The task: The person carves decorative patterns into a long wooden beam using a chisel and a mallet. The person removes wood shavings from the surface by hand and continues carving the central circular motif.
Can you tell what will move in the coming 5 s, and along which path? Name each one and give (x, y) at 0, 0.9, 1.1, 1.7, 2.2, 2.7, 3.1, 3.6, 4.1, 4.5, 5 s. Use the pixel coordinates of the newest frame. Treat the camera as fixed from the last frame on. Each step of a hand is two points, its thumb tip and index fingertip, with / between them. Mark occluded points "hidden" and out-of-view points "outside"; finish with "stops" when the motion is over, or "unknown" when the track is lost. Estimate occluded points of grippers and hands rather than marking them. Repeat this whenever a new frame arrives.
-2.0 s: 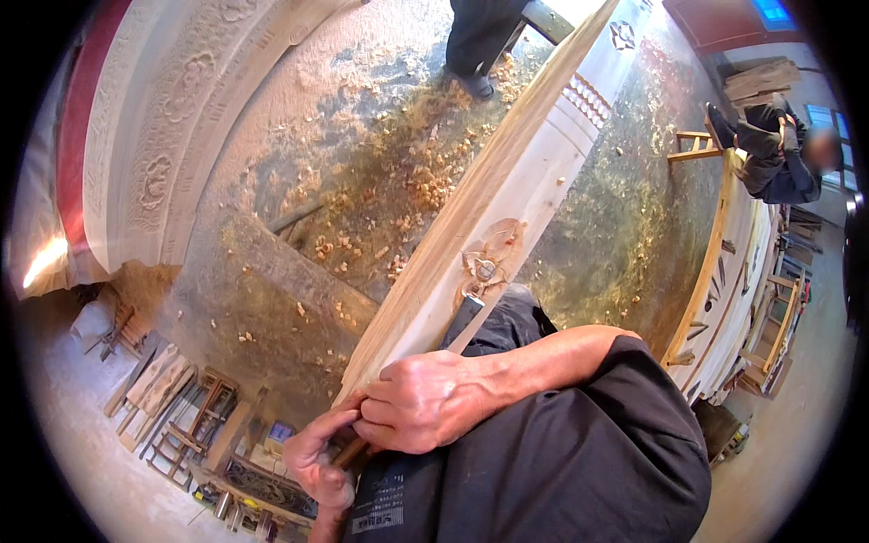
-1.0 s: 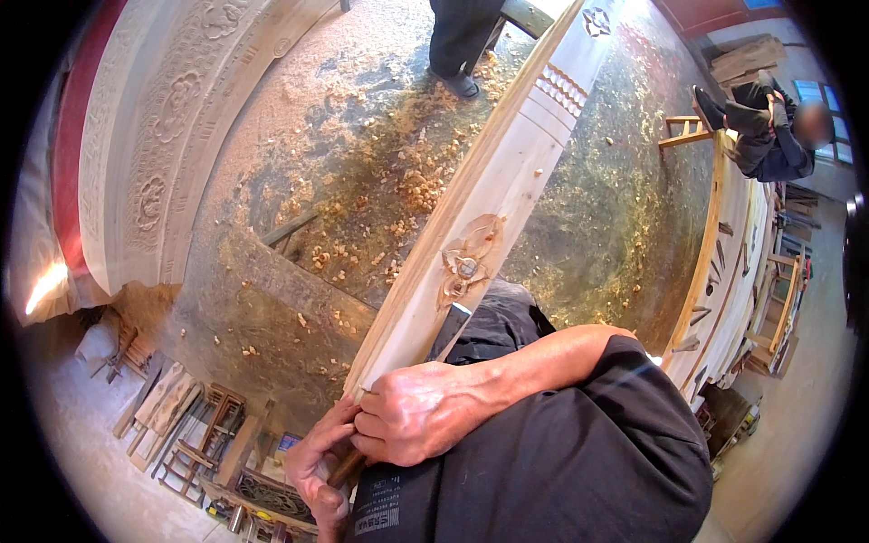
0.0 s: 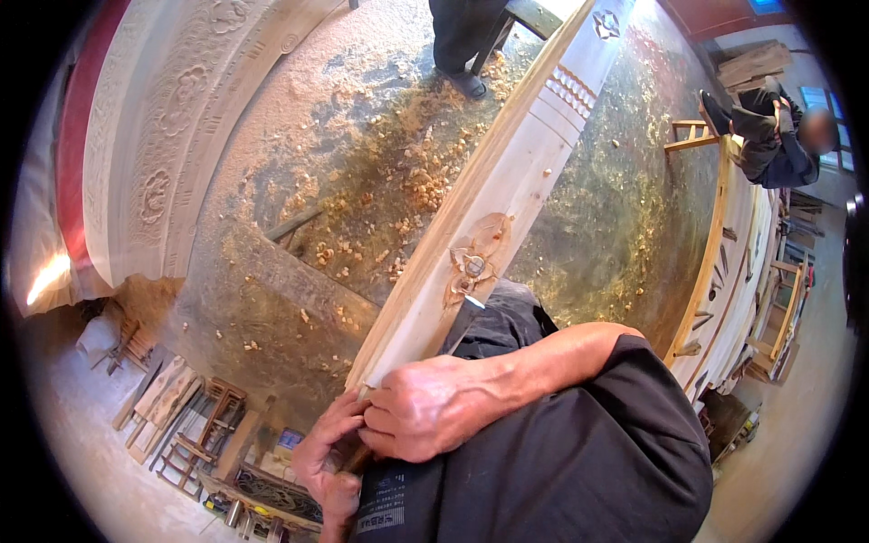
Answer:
long wood-handled chisel: (421, 376) (407, 379) (406, 380) (410, 370) (408, 380) (407, 367) (420, 392) (407, 380) (413, 396) (446, 396) (625, 254)
left hand: (351, 479)/(357, 411) (340, 503)/(344, 417) (340, 506)/(343, 418) (344, 482)/(344, 410) (334, 506)/(344, 421) (327, 477)/(340, 408) (309, 515)/(350, 429) (309, 506)/(343, 424) (262, 507)/(316, 426) (301, 474)/(333, 414) (350, 418)/(342, 403)
right hand: (391, 447)/(390, 426) (381, 452)/(379, 431) (384, 444)/(380, 431) (386, 438)/(382, 424) (383, 451)/(378, 431) (383, 433)/(378, 419) (390, 443)/(368, 426) (375, 442)/(368, 421) (389, 448)/(361, 430) (421, 425)/(401, 406) (609, 250)/(613, 244)

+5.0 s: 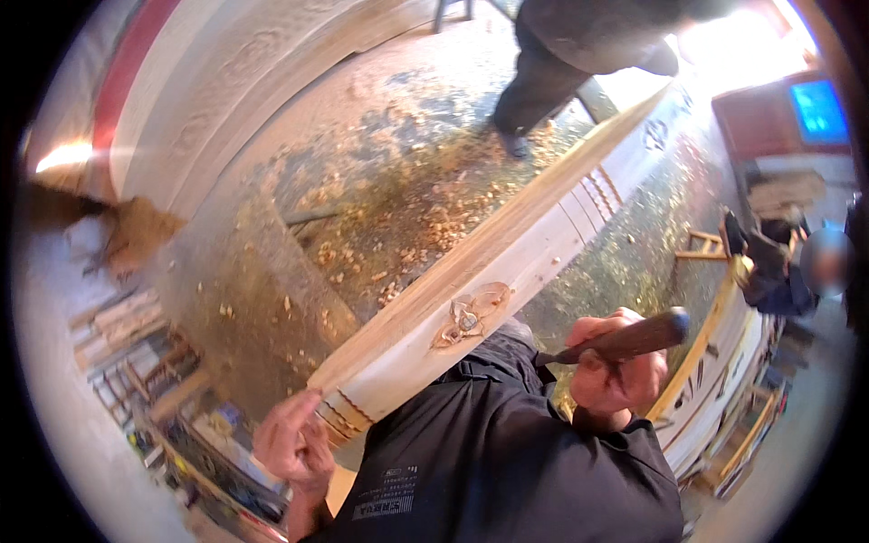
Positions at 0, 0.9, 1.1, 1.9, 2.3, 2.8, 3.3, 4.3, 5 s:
long wood-handled chisel: (597, 349) (558, 287) (541, 284) (563, 252) (542, 264) (537, 269) (535, 275) (537, 279) (536, 283)
left hand: (314, 413)/(310, 398) (506, 395)/(486, 384) (564, 347)/(559, 322) (576, 253)/(568, 239) (560, 253)/(553, 254) (562, 252)/(555, 257) (570, 258)/(556, 262) (583, 245)/(558, 273) (567, 242)/(558, 275)
right hand: (585, 342)/(590, 338) (617, 288)/(643, 264) (596, 270)/(606, 243) (634, 217)/(604, 204) (601, 225)/(577, 229) (590, 239)/(578, 234) (597, 248)/(584, 249) (603, 253)/(591, 252) (599, 264)/(586, 259)

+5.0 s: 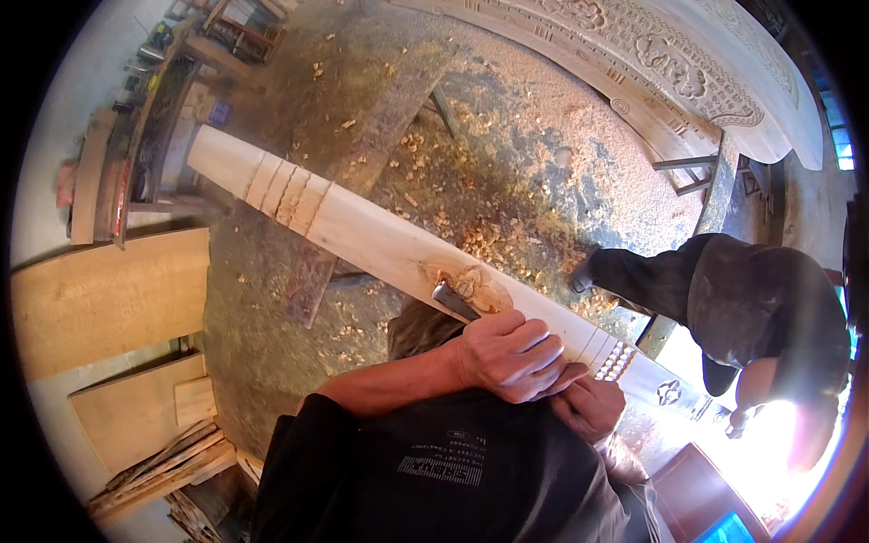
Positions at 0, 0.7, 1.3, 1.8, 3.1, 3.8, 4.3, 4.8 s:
long wood-handled chisel: (512, 346) (515, 355) (503, 345) (513, 353) (537, 328) (532, 316) stops
left hand: (569, 356)/(537, 362) (537, 374)/(544, 366) (568, 367)/(533, 363) (539, 375)/(548, 366) (564, 361)/(575, 340) (563, 345)/(576, 325) (569, 344)/(573, 326) (593, 326)/(571, 316)
right hand: (547, 396)/(550, 382) (554, 405)/(554, 371) (544, 398)/(555, 391) (549, 401)/(554, 372) (591, 369)/(594, 357) (593, 355)/(595, 334) (596, 351)/(594, 332) (598, 355)/(597, 343)

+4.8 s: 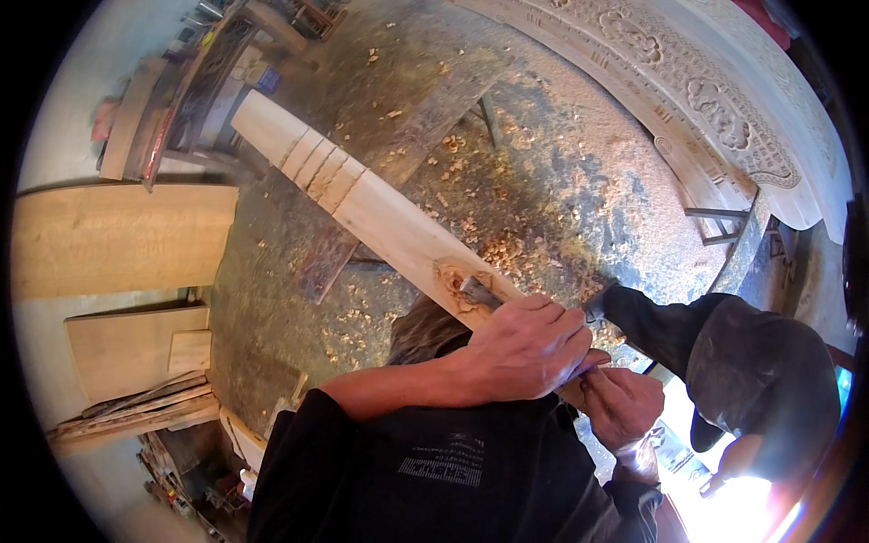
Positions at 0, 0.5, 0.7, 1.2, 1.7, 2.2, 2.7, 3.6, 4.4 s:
right hand: (591, 385)/(592, 374) (585, 385)/(585, 369) (584, 383)/(583, 368) (580, 381)/(579, 368) (571, 379)/(569, 366) (590, 386)/(589, 371) (579, 377)/(581, 360) (576, 381)/(572, 365) (581, 392)/(584, 383)

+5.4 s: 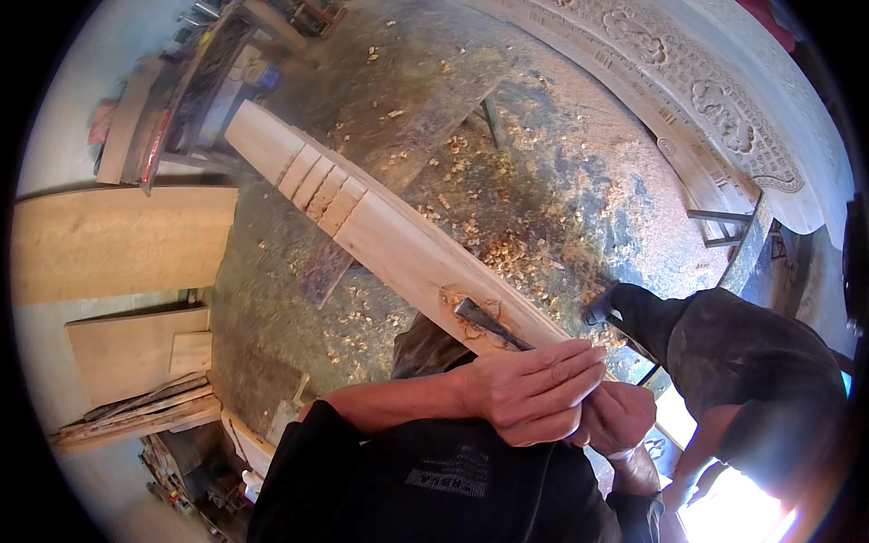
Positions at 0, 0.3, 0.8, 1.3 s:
long wood-handled chisel: (532, 353) (615, 373) (661, 317) (650, 319)
left hand: (585, 423)/(561, 393) (573, 437)/(555, 406) (496, 387)/(505, 358) (446, 352)/(442, 310)
right hand: (575, 399)/(582, 387) (617, 391)/(621, 371) (644, 385)/(657, 368) (638, 380)/(651, 363)

